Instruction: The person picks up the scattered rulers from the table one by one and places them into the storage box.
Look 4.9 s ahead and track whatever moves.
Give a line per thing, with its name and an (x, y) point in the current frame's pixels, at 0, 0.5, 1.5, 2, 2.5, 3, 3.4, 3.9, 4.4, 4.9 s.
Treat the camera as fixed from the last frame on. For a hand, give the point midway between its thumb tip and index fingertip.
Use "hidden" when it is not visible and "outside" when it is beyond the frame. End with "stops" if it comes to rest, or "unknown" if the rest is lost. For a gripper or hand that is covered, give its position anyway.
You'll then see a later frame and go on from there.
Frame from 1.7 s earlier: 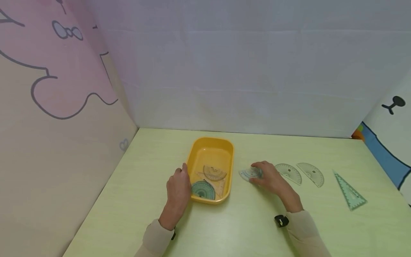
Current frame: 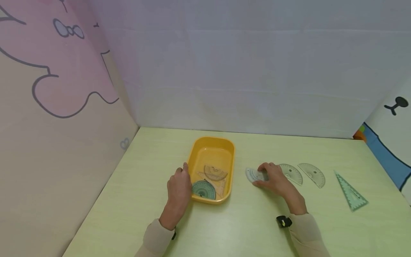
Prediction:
clear bluish protractor: (256, 176) (256, 178) (257, 176) (257, 171) (252, 164) (248, 158) (241, 158) (232, 157) (225, 156) (217, 157)
right hand: (255, 178) (255, 177) (257, 172) (259, 164) (253, 158) (247, 154) (242, 153) (234, 153) (227, 152) (219, 151)

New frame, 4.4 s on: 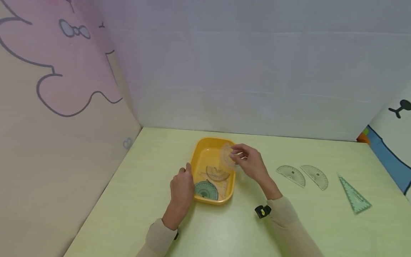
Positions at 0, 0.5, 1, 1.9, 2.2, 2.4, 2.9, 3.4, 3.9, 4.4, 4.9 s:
clear bluish protractor: (227, 157) (220, 157) (216, 158) (215, 161) (214, 162) (215, 163) stops
right hand: (229, 152) (222, 151) (217, 153) (213, 156) (214, 157) (215, 157) (218, 160) (216, 159) (216, 158) (217, 157) (223, 155)

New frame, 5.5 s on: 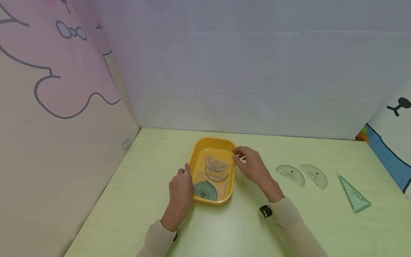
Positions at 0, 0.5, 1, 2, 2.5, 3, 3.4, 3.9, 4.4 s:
right hand: (232, 155) (238, 157) (243, 161) (258, 166) (266, 166) (276, 166) (285, 167) (289, 168) (290, 170)

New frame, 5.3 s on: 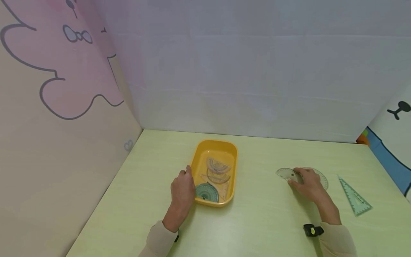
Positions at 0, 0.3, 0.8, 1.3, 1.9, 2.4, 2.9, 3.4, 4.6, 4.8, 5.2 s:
clear gray protractor: (291, 176) (290, 176) (288, 176) (288, 174) (286, 169) (280, 167) (275, 164) (266, 163) (249, 163) (245, 163) (239, 164)
right hand: (292, 175) (292, 175) (294, 173) (293, 170) (291, 166) (286, 164) (281, 162) (271, 163) (253, 161) (250, 161) (244, 162)

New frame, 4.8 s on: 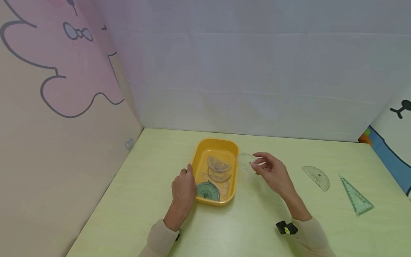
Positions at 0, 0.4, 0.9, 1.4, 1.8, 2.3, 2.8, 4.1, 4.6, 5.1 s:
clear gray protractor: (247, 162) (240, 163) (230, 164) (223, 166) (219, 167) (215, 170) (210, 174) (206, 176) stops
right hand: (252, 160) (246, 161) (237, 162) (230, 163) (225, 164) (217, 167) (212, 170) (209, 171) (209, 173) (211, 176)

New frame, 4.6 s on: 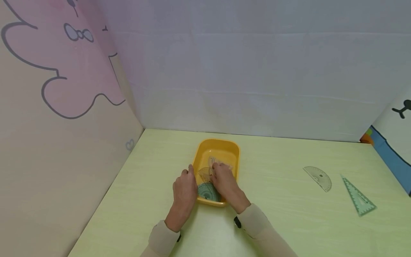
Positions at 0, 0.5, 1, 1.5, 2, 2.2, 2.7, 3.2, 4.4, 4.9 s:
right hand: (211, 173) (212, 177) (211, 173) (216, 168) (224, 164) (227, 162) (236, 162) (245, 162) (270, 164) (280, 165)

